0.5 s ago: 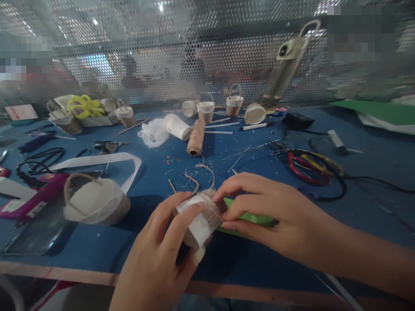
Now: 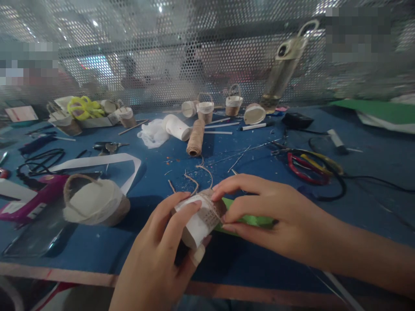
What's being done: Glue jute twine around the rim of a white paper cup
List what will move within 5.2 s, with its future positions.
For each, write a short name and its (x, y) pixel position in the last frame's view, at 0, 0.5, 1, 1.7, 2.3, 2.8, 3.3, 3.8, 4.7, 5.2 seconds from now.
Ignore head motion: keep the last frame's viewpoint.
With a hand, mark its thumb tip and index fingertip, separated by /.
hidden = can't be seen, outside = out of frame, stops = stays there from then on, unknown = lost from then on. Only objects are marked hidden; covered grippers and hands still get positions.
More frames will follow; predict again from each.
printed white paper cup wrapped in twine: (201, 219) (201, 220) (201, 218) (199, 217) (214, 243) (203, 224) (201, 221) (201, 220) (201, 222) (201, 223)
spool of jute twine: (196, 138) (196, 138) (196, 138) (196, 138) (196, 138) (197, 141) (183, 152) (162, 152) stops
strand of jute twine: (213, 208) (213, 210) (213, 210) (211, 209) (216, 215) (226, 183) (253, 168) (253, 223) (219, 200) (180, 181)
left hand: (191, 232)/(197, 203) (190, 232)/(198, 204) (194, 231)/(198, 204) (195, 231)/(196, 203) (186, 248)/(212, 243) (201, 236)/(195, 207) (200, 236)/(193, 204) (198, 232)/(197, 205) (203, 236)/(191, 205) (211, 240)/(196, 206)
right hand: (225, 220)/(228, 232) (226, 221)/(226, 238) (226, 223)/(220, 239) (225, 222)/(218, 226) (224, 206)/(203, 206) (234, 181)/(230, 189) (258, 190)/(251, 203) (263, 204)/(263, 223) (232, 205)/(213, 199) (286, 194)/(261, 181)

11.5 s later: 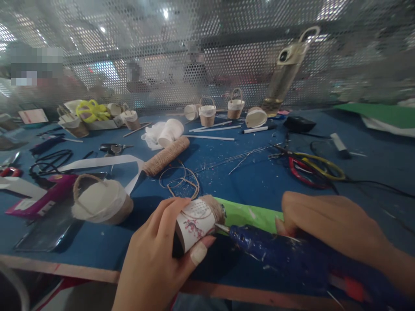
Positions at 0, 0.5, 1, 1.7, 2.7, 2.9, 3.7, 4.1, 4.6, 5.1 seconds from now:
blue hot glue gun: (292, 257) (275, 207) (249, 199) (237, 183) stops
strand of jute twine: (184, 181) (184, 181) (184, 181) (213, 211) (213, 209) (215, 210) (214, 214) stops
right hand: (285, 214)/(294, 242) (275, 199)/(264, 197) (256, 208)/(239, 202) (218, 217)/(227, 228) (224, 224)/(227, 235) (224, 226)/(229, 237) (226, 231)/(231, 242) (226, 235)/(231, 248) stops

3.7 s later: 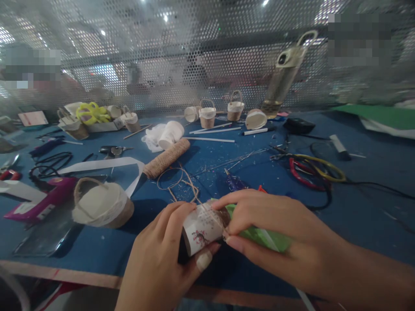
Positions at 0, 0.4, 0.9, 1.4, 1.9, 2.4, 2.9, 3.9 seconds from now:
strand of jute twine: (216, 217) (215, 218) (215, 220) (214, 219) (214, 219) (213, 220) (213, 220) (212, 204)
right hand: (229, 235)/(234, 246) (228, 239)/(234, 253) (226, 241)/(234, 252) (226, 239)/(232, 250) (225, 240)/(233, 256) (224, 241)/(233, 256) (222, 239)/(231, 258) (226, 222)/(229, 229)

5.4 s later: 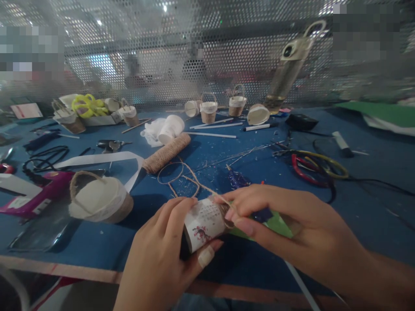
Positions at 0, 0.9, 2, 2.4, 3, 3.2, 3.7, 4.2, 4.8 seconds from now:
strand of jute twine: (218, 196) (218, 210) (216, 208) (217, 206) (216, 209) (216, 209) (215, 211) (217, 214) (217, 214)
right hand: (232, 219)/(234, 227) (235, 235)/(232, 247) (234, 220)/(227, 225) (244, 223)/(228, 226) (245, 232)/(235, 236) (245, 232)/(233, 237) (243, 234)/(234, 241) (233, 229)/(227, 240) (234, 228)/(226, 237)

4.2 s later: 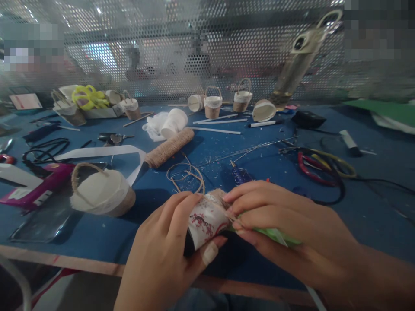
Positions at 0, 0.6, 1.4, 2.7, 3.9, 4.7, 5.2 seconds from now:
blue hot glue gun: (243, 177) (243, 177) (243, 177) (243, 177) (259, 194) (302, 195) (312, 228)
strand of jute twine: (223, 210) (223, 211) (223, 211) (225, 218) (192, 175) stops
left hand: (223, 233)/(201, 200) (223, 234)/(202, 199) (222, 234)/(203, 198) (222, 234)/(203, 199) (222, 234)/(202, 199) (219, 231)/(202, 199) (210, 221)/(187, 194)
right hand: (241, 226)/(234, 237) (241, 224)/(233, 233) (240, 224)/(234, 234) (236, 229)/(237, 242) (280, 201)/(258, 189) (279, 186)/(284, 190) (287, 191)/(296, 215)

